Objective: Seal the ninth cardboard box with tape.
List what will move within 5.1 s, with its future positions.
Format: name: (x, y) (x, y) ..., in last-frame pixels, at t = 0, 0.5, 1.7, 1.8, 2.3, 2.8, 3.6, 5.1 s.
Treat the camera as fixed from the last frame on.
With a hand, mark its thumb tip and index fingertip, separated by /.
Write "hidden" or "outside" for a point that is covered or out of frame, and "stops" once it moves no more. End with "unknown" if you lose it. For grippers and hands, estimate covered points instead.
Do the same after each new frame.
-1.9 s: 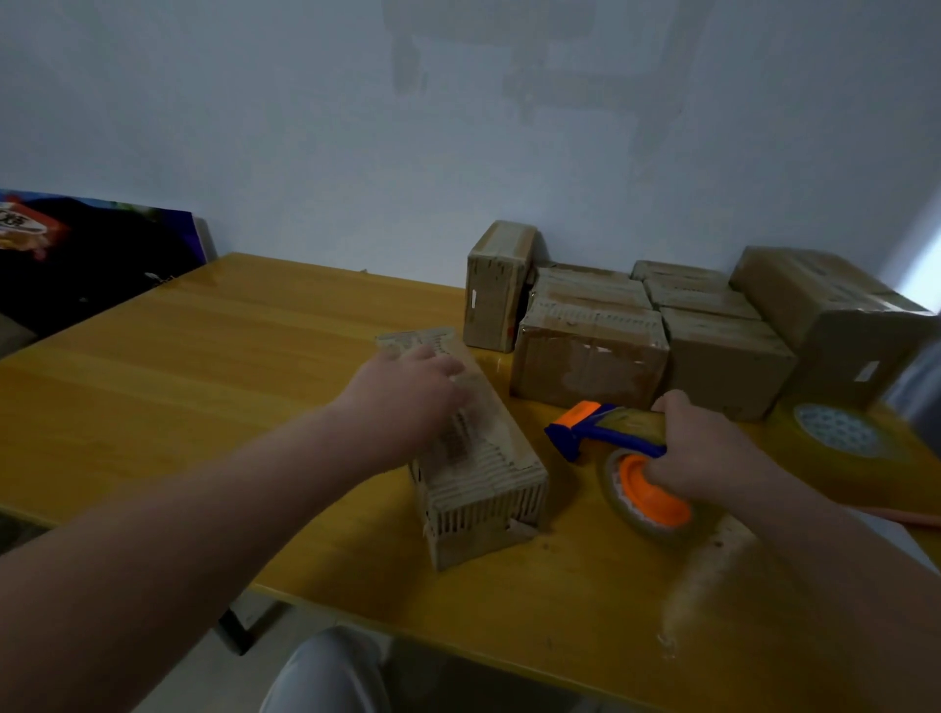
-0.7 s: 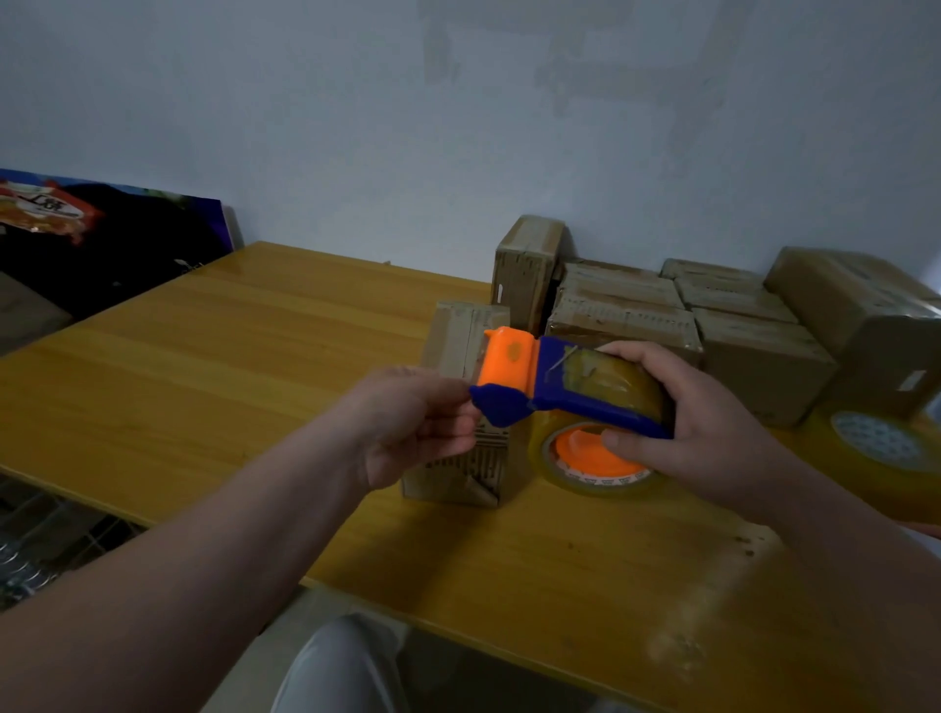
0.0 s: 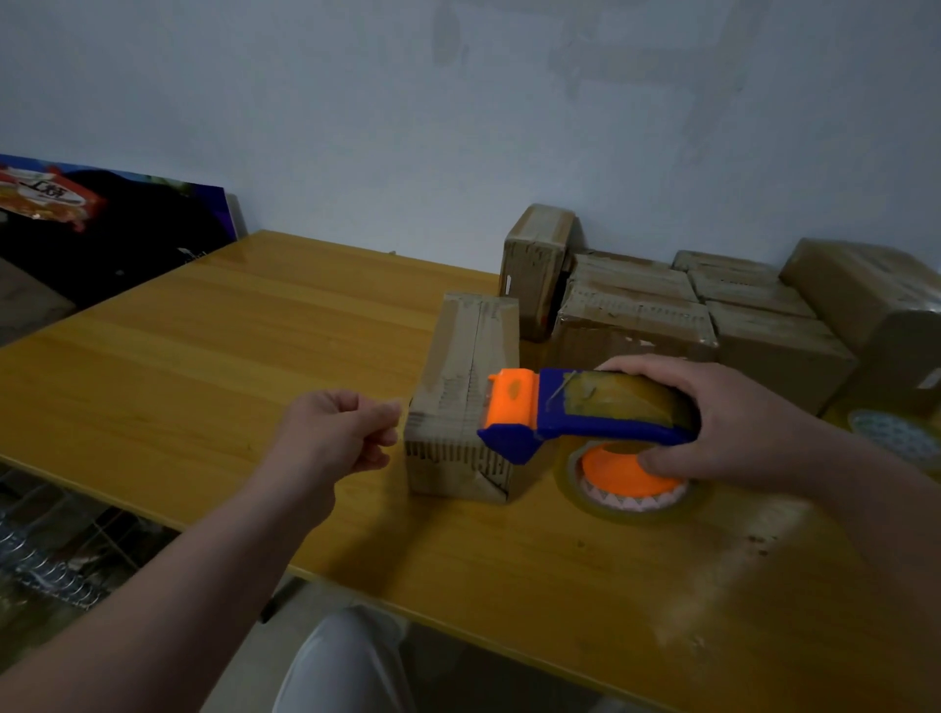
orange and blue tape dispenser: (600, 431) (615, 431) (602, 463) (600, 466) (560, 472) (615, 491) (579, 500) (669, 484)
left hand: (400, 405)/(387, 423) (385, 407)/(365, 434) (420, 471)/(434, 403) (417, 465)/(440, 416) (440, 472)/(479, 381) (444, 445)/(480, 376) (447, 429)/(482, 374) (494, 178)/(510, 188)
right hand: (621, 462)/(587, 377) (639, 458)/(597, 377) (628, 502)/(598, 400) (621, 505)/(596, 403) (579, 505)/(554, 406) (634, 530)/(598, 417) (583, 507)/(552, 422) (542, 356)/(575, 220)

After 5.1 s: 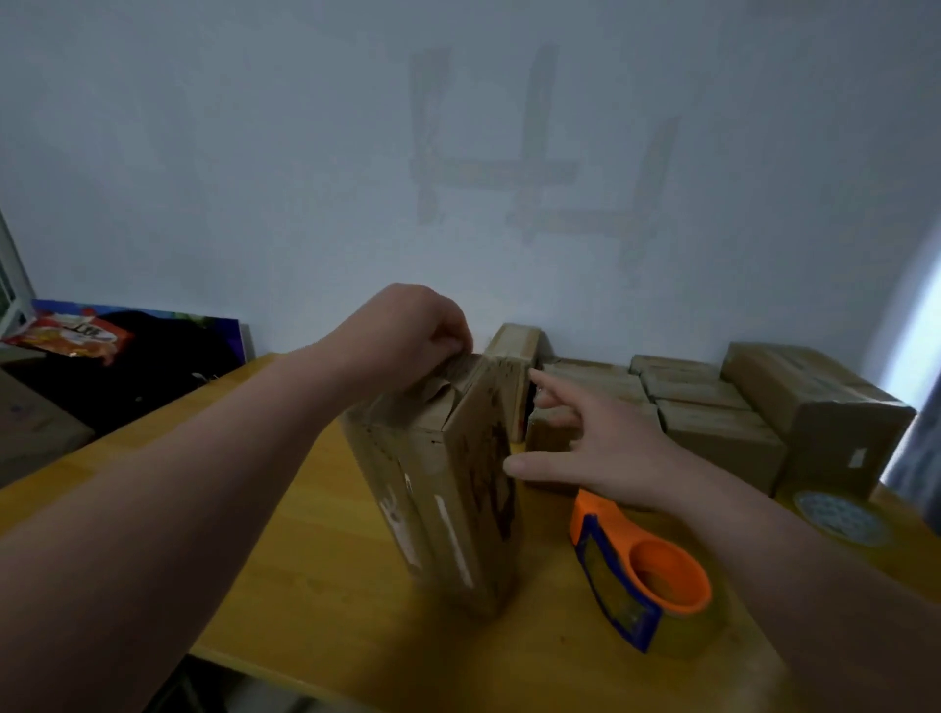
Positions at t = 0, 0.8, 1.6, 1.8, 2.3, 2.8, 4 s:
long narrow cardboard box: (445, 482) (474, 492) (467, 489) (468, 491) (471, 492) (474, 493) (464, 522)
left hand: (459, 333)/(472, 336) (487, 405)/(505, 373) (477, 408)/(493, 379) (472, 407)/(489, 379) (473, 385)/(504, 379) (486, 364)/(457, 312) (428, 520)/(435, 491)
right hand: (498, 464)/(521, 356) (569, 432)/(577, 388) (512, 372)/(525, 401) (512, 371)/(532, 402) (542, 343)/(552, 415) (509, 349)/(527, 377) (430, 482)/(431, 477)

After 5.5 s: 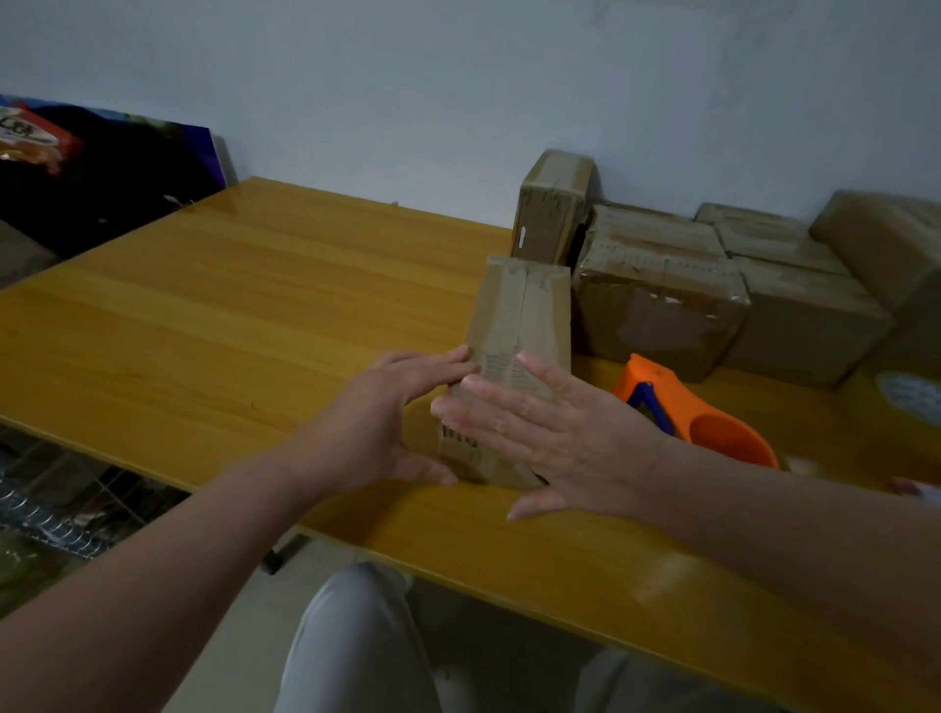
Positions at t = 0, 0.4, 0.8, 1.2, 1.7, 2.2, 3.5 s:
long narrow cardboard box: (510, 365) (513, 365) (511, 367) (512, 370) (508, 368) (504, 368) (490, 223)
left hand: (455, 485)/(479, 356) (446, 485)/(480, 358) (451, 474)/(477, 358) (450, 469)/(476, 359) (450, 453)/(475, 357) (480, 450)/(468, 354) (507, 270)/(470, 213)
right hand: (503, 501)/(452, 391) (510, 520)/(453, 421) (499, 491)/(445, 409) (513, 516)/(458, 423) (563, 506)/(524, 407) (562, 448)/(536, 365) (573, 224)/(562, 208)

